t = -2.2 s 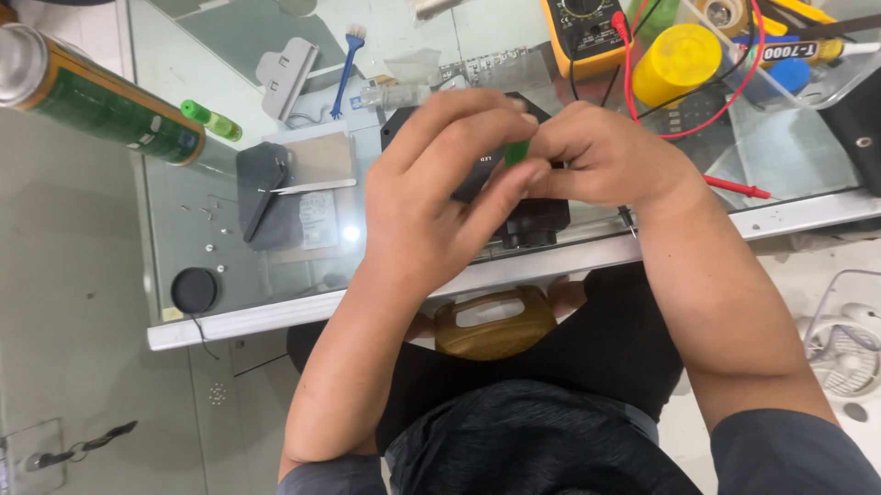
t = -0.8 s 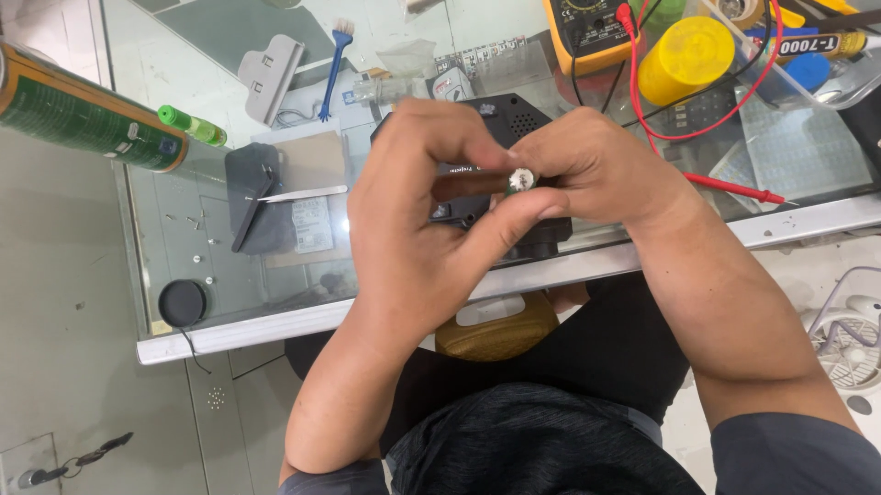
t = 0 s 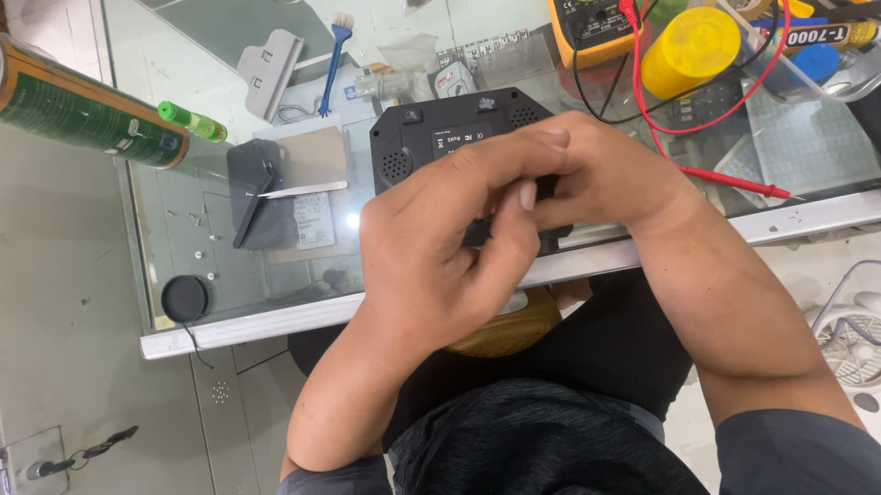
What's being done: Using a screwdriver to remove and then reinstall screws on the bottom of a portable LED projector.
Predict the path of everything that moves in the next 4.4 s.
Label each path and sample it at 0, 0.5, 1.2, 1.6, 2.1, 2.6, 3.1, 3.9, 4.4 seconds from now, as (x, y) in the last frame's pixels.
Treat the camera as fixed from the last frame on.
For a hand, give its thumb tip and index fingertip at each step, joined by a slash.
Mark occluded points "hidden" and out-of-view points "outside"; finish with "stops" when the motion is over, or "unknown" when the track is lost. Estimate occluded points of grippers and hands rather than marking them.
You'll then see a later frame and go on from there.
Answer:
green-handled screwdriver: (521, 181) (524, 179) (523, 194) (526, 158) (524, 194) (520, 210) (517, 194) (512, 169) (514, 183)
left hand: (509, 184)/(548, 157) (554, 177)/(520, 161) (540, 188)/(554, 162) (525, 164)/(524, 162) (508, 206)/(562, 134) (569, 210)/(527, 198) (524, 188)/(556, 143) (517, 183)/(514, 151) (524, 189)/(520, 156)
right hand: (496, 222)/(488, 196) (522, 207)/(502, 209) (538, 219)/(498, 217) (492, 209)/(501, 197) (515, 209)/(498, 206) (504, 205)/(512, 221) (518, 211)/(518, 215) (540, 239)/(505, 249) (545, 253)/(510, 253)

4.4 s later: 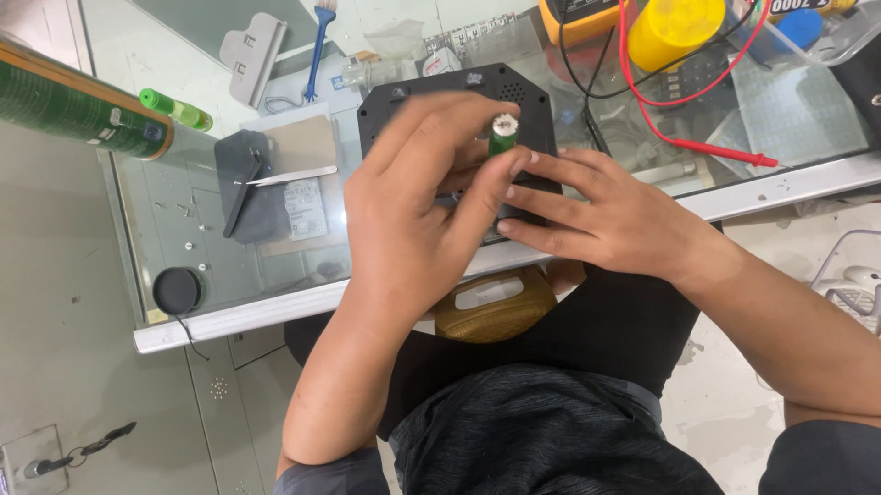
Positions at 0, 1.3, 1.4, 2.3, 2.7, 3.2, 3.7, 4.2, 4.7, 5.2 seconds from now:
green-handled screwdriver: (501, 143) hidden hidden (497, 156) (501, 160) (489, 136) (492, 149) (496, 162) (473, 140) (493, 228)
left hand: (511, 149)/(506, 115) (501, 155)/(519, 129) (498, 150)/(518, 127) (490, 149)/(503, 125) (491, 148)/(508, 128) (482, 132)/(486, 95) (490, 133)/(507, 109) (516, 149)/(524, 128) (495, 140)/(483, 70) (463, 182)/(483, 186)
right hand: (537, 226)/(502, 226) (534, 213)/(505, 223) (532, 230)/(504, 224) (529, 250)/(502, 224) (532, 221)/(500, 222) (536, 212)/(508, 222) (544, 212)/(505, 220) (538, 216)/(521, 221) (538, 214)/(502, 221) (542, 205)/(503, 221)

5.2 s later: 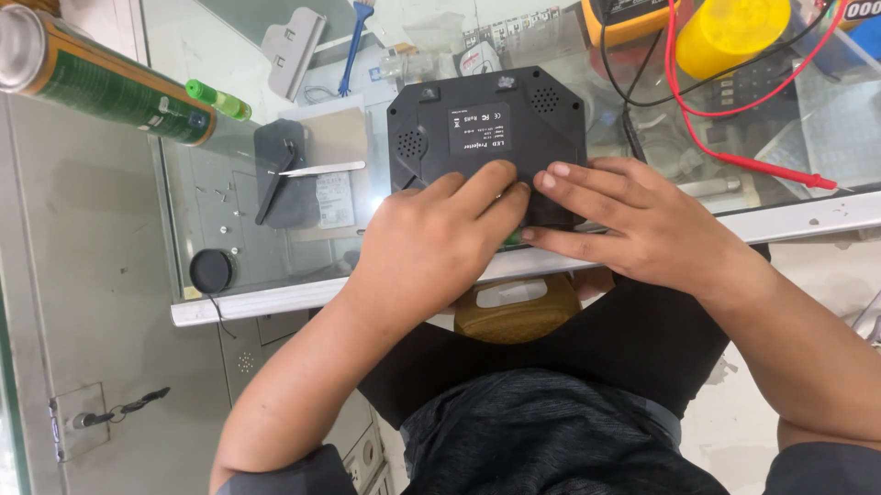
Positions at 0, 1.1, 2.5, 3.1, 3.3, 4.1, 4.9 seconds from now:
green-handled screwdriver: (513, 238) (225, 218) (172, 205) (176, 225) (403, 245) hidden hidden
left hand: (486, 189)/(506, 194) (232, 213)/(231, 197) (184, 202)/(182, 185) (198, 201)/(202, 206) (424, 238)/(438, 225) (519, 186)/(528, 187) (509, 198)/(513, 201)
right hand: (567, 215)/(525, 230) (558, 237)/(537, 235) (563, 228)/(541, 231) (569, 217)/(529, 225) (579, 223)/(529, 233) (583, 231)/(574, 192) (574, 227)/(561, 191)

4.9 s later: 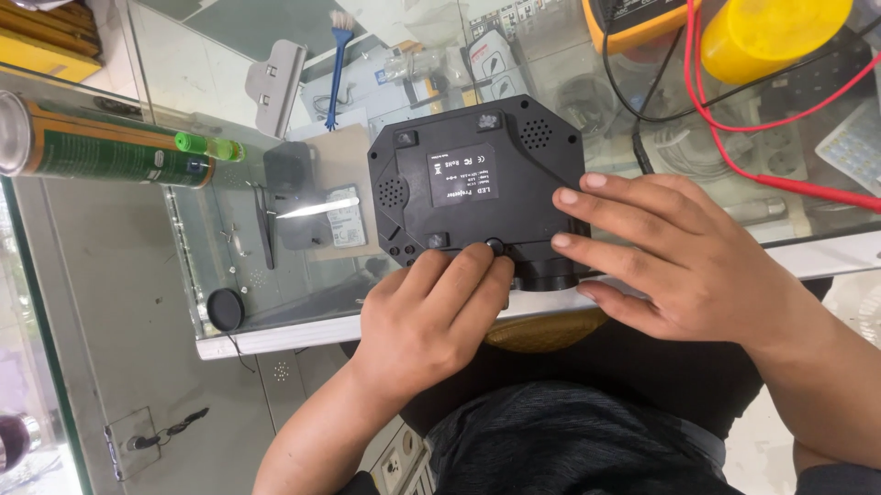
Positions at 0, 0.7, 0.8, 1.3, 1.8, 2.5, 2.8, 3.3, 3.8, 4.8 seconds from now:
green-handled screwdriver: hidden (465, 284) (470, 286) (441, 297) (381, 249) (410, 231) (416, 232) (422, 237) (436, 280) (436, 277)
left hand: (496, 261)/(502, 261) (497, 252)/(508, 248) (497, 250)/(508, 247) (482, 263)/(476, 235) (429, 245)/(414, 214) (430, 241)/(456, 235) (437, 241)/(462, 242) (440, 250)/(462, 251) (457, 290)/(476, 261) (455, 291)/(479, 259)
right hand: (578, 277)/(559, 243) (585, 272)/(576, 217) (588, 274)/(579, 218) (585, 270)/(575, 218) (539, 291)/(520, 233) (527, 295)/(510, 231) (528, 295)/(511, 230) (530, 295)/(510, 232) (531, 299)/(506, 248) (531, 297)/(506, 247)

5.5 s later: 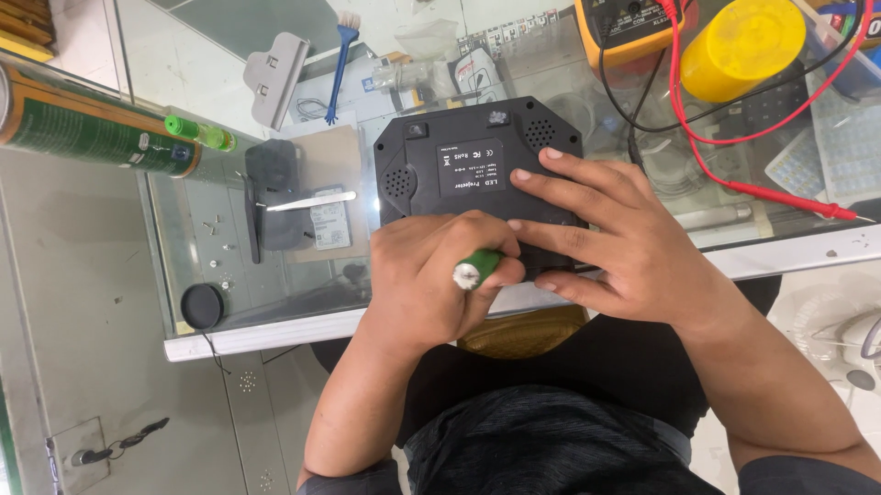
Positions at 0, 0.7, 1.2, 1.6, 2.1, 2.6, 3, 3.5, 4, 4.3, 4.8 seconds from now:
green-handled screwdriver: (480, 267) (525, 226) (503, 229) (515, 234) hidden hidden hidden hidden (514, 235) (515, 269) hidden
left hand: (511, 268)/(502, 246) (509, 265)/(446, 242) (546, 266)/(499, 219) (526, 311)/(500, 226) (515, 312)/(532, 250) (475, 275)/(556, 247) (492, 223)/(533, 213) (506, 236)/(524, 227) (528, 252)/(503, 202) (470, 214)/(551, 244) (495, 222)/(531, 226)
right hand: (533, 280)/(510, 231) (512, 252)/(498, 212) (516, 259)/(535, 217) (516, 238)/(511, 237) (520, 248)/(495, 240) (525, 245)/(528, 239) (525, 264)/(511, 267) (512, 251)/(491, 232) (491, 238)/(497, 218) (513, 243)/(543, 248) (539, 267)/(520, 244)

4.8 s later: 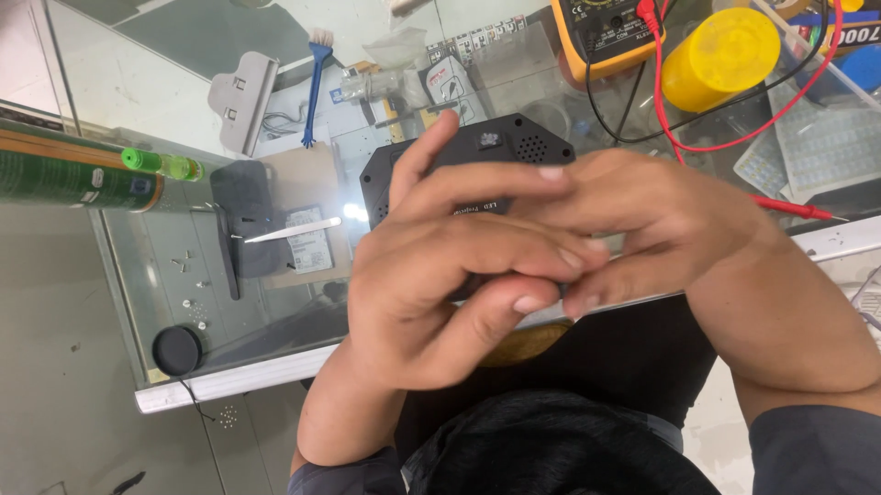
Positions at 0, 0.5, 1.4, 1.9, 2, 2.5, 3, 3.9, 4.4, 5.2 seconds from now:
green-handled screwdriver: hidden hidden (550, 259) (152, 325) (62, 392) (162, 283) (169, 285) (613, 303) (590, 307) (637, 157)
left hand: (534, 278)/(564, 273) (580, 305)/(584, 281) (597, 291)/(571, 238) (70, 350)/(155, 221) (79, 368)/(121, 370) (164, 290)/(170, 281) (174, 286)/(173, 275) (616, 238)/(615, 252) (606, 250)/(629, 234) (635, 186)/(650, 108)
right hand: (569, 311)/(541, 282) (499, 235)/(483, 252) (523, 284)/(522, 237) (504, 171)/(499, 150) (495, 173)/(491, 164) (537, 126)/(523, 132) (542, 133)/(532, 135) (541, 163)/(531, 139) (540, 161)/(532, 139) (648, 223)/(597, 180)

